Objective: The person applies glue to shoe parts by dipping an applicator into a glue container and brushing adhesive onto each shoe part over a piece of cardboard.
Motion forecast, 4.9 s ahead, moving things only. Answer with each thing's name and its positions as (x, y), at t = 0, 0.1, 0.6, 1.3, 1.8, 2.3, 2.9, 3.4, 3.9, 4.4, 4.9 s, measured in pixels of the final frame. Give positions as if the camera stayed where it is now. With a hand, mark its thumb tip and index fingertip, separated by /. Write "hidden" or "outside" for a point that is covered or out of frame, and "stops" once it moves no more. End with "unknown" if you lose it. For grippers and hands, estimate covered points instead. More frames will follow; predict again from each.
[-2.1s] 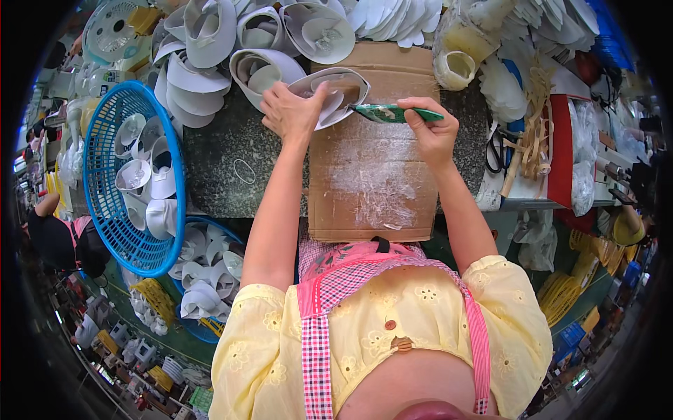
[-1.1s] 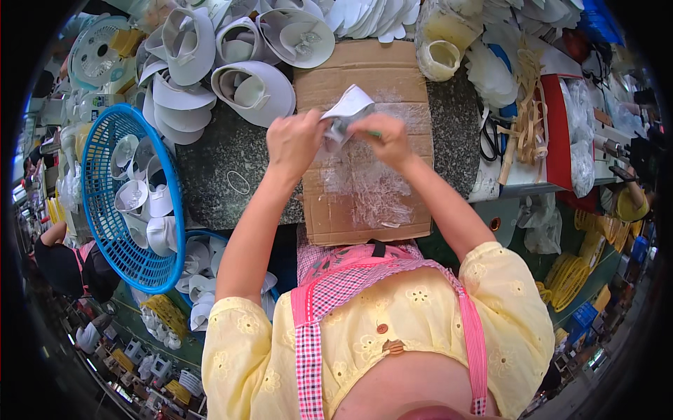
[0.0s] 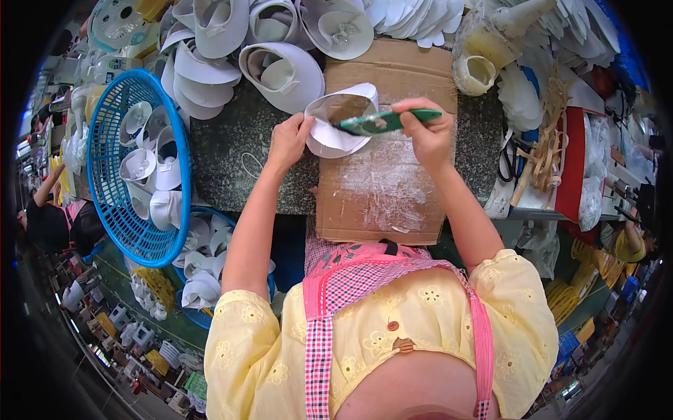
green glue brush: (385, 122) (372, 107) (348, 101) (409, 98) (462, 124) (456, 130) (489, 73) (447, 106) (406, 114) (496, 79) (514, 108)
white shoe upper: (341, 122) (342, 121) (343, 116) (386, 87) (76, 135) (151, 131) stops
white shoe upper: (282, 76) (282, 76) (282, 76) (282, 76) (282, 76) (282, 76) (324, 83) (355, 120) (354, 125) (356, 119) (357, 119)
left hand: (311, 117)/(306, 126) (314, 115)/(308, 125) (323, 102)/(319, 114) (391, 75)/(376, 78) (108, 157)/(95, 162) (182, 105)/(168, 116) (334, 113)/(327, 95) (366, 139)/(360, 133) (367, 140)/(361, 133) (364, 141)/(354, 139) (352, 158)/(358, 130)
right hand: (390, 122)/(387, 117) (378, 108)/(375, 101) (359, 102)/(356, 93) (403, 100)/(399, 94) (486, 121)/(481, 111) (479, 126)/(474, 117) (500, 70)/(501, 64) (459, 99)/(456, 94) (404, 103)/(399, 101) (495, 81)/(493, 78) (526, 103)/(524, 100)

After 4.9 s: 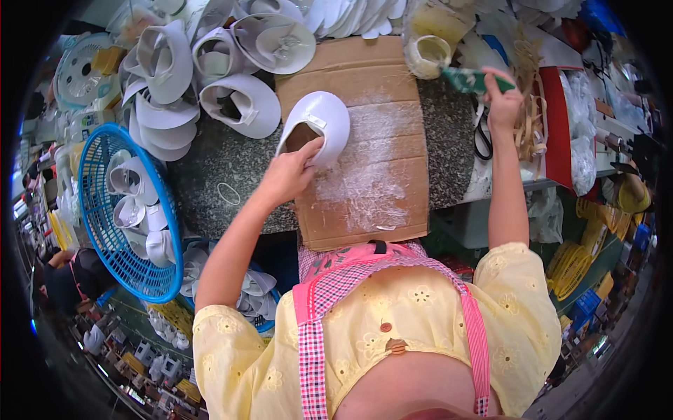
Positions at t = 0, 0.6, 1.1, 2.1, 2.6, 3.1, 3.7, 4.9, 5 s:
green glue brush: (475, 82) (357, 132) (448, 52) (368, 143) (332, 113) (361, 91) (392, 89) (348, 171) (352, 135)
white shoe upper: (314, 130) (296, 135) (287, 101) (329, 165) (315, 164) (293, 161) (274, 155) (301, 156) (303, 157)
left hand: (317, 170)/(318, 141) (237, 144)/(290, 123) (338, 122)/(322, 115) (295, 143)/(332, 134) (223, 163)/(316, 130) (215, 188)/(293, 136) (213, 204)/(275, 139) (241, 151)/(303, 124) (237, 154)/(303, 125)
right hand: (486, 74)/(484, 71) (361, 139)/(356, 136) (456, 47)/(453, 40) (393, 117)/(385, 114) (361, 110)/(354, 105) (361, 74)/(353, 73) (405, 70)/(401, 70) (360, 142)/(354, 138) (359, 135)/(352, 130)

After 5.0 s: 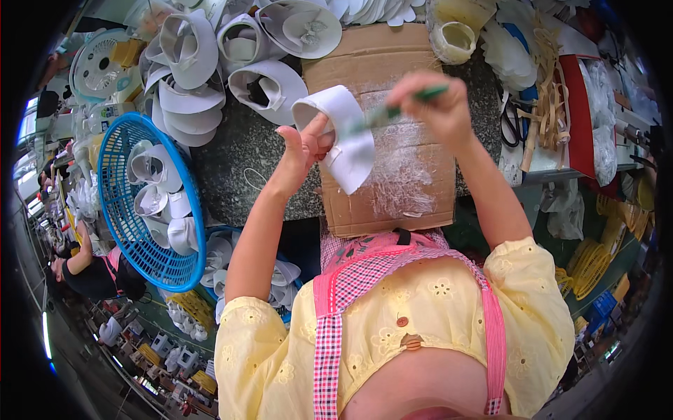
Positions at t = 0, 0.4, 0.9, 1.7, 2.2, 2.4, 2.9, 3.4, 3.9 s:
green glue brush: (389, 111) (439, 79) (505, 61) (413, 109) (400, 101) (383, 104) (379, 99) (336, 128) (367, 57)
white shoe upper: (338, 136) (317, 133) (319, 136) (324, 94) (339, 94) (353, 100) (353, 104) (337, 111) (345, 83)
white shoe upper: (267, 92) (267, 92) (267, 92) (283, 90) (288, 92) (290, 97) stops
left hand: (272, 129)/(336, 108) (319, 116)/(315, 122) (317, 178)/(320, 162) (287, 113)/(286, 101) (318, 108)/(308, 106) (336, 122)/(331, 116) (333, 129)/(328, 124) (321, 137)/(319, 132) (330, 81)/(323, 78)
right hand: (396, 112)/(390, 107) (455, 71)/(449, 70) (514, 55)/(510, 49) (439, 95)/(429, 91) (414, 89)/(409, 85) (388, 109)/(382, 101) (387, 104)/(384, 98) (349, 122)/(344, 117) (364, 54)/(362, 46)

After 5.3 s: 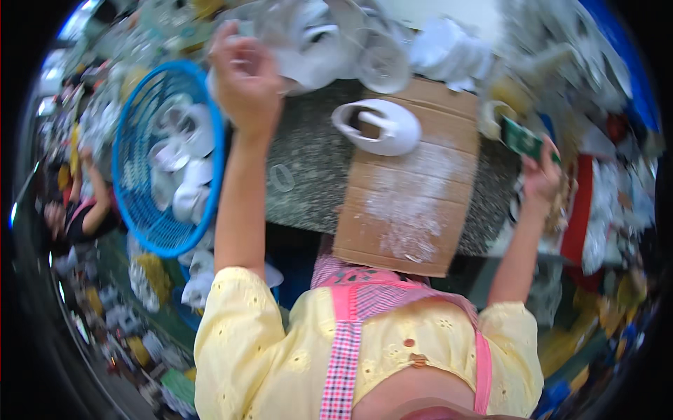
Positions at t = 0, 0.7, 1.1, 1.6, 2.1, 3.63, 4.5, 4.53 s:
green glue brush: (528, 142) (514, 129) (523, 123) (427, 125) (425, 135) (401, 159) (534, 152) (532, 149)
white shoe upper: (240, 58) (166, 160) stops
white shoe upper: (376, 126) (386, 123) (400, 136) (396, 134) (398, 133) (376, 128) (375, 120) (371, 119)
left hand: (266, 55)/(250, 33) (361, 144)/(370, 127) (383, 170)/(380, 151) (389, 161)/(385, 143) (378, 165)/(375, 148) (324, 107)/(369, 121) (399, 166)/(399, 147) (399, 165)/(398, 146)
right hand: (544, 146)/(541, 136) (522, 128)/(522, 119) (529, 126)/(527, 121) (433, 121)/(430, 115) (432, 130)/(429, 125) (414, 154)/(409, 150) (546, 151)/(543, 144) (545, 150)/(541, 142)

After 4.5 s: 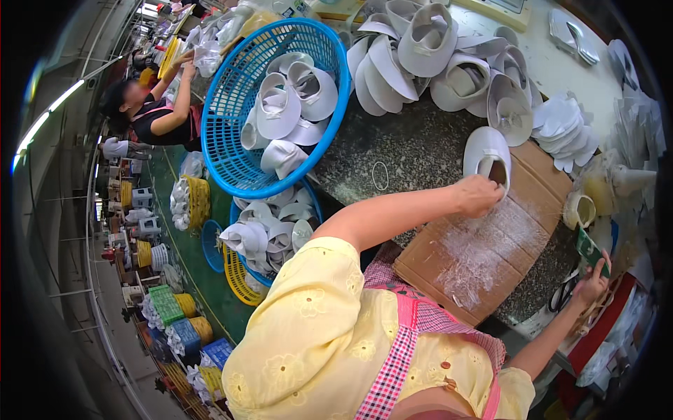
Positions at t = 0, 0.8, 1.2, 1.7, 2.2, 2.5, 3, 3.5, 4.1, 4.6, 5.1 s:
green glue brush: (592, 251) (527, 220) (544, 206) (590, 218) (576, 246) (544, 234) (526, 221) (570, 225) (591, 249) (569, 242) (533, 221)
white shoe upper: (487, 162) (489, 206) (491, 200) (484, 189) (480, 175) (482, 173) (499, 191) (481, 179) (473, 172) (493, 163) (482, 161)
left hand: (486, 212)/(492, 194) (478, 159)/(495, 185) (468, 134)/(500, 176) (494, 146)/(491, 167) (493, 211)/(498, 181) (501, 193)/(499, 170) (500, 134)/(508, 159) (501, 158)/(489, 158) (446, 186)/(453, 164) (467, 155)/(470, 148) (477, 163)/(457, 142)
right hand: (602, 258)/(602, 249) (535, 220)/(536, 215) (543, 216)/(544, 212) (597, 216)/(598, 213) (590, 246)/(587, 241) (558, 236)/(555, 229) (538, 223)/(536, 219) (577, 227)/(576, 222) (600, 255)/(601, 249) (582, 248)/(581, 241) (547, 225)/(544, 218)

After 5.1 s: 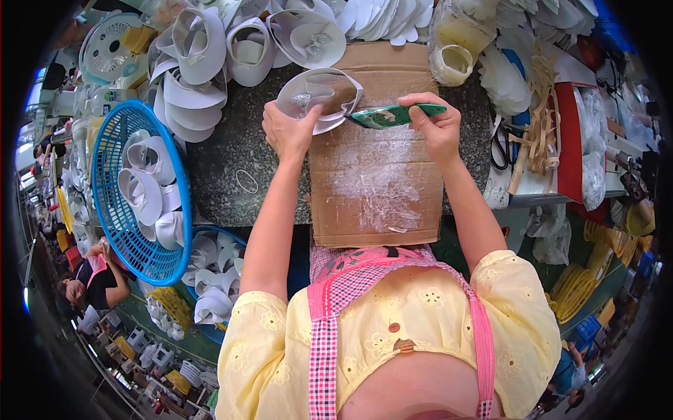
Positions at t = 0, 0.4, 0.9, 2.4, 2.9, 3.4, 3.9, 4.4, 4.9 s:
green glue brush: (394, 114) (389, 111) (387, 121) (350, 124) (340, 122) (353, 97) (375, 84) (400, 106) (454, 111)
white shoe upper: (319, 100) (357, 92) (375, 95) (341, 111) (345, 110) (335, 110) (351, 83) (396, 74) (174, 100)
left hand: (314, 106)/(285, 103) (328, 101)/(331, 84) (348, 96)/(360, 81) (323, 122)/(302, 110) (320, 121)/(309, 110) (309, 119)/(301, 106) (332, 76)/(326, 56) (395, 61)/(398, 41) (196, 81)/(183, 68)
right hand: (412, 107)/(405, 102) (397, 118)/(390, 110) (392, 117)/(382, 114) (361, 127)/(355, 124) (351, 123)/(345, 119) (358, 104)/(352, 97) (380, 79)/(379, 71) (405, 101)/(404, 91) (468, 110)/(466, 103)

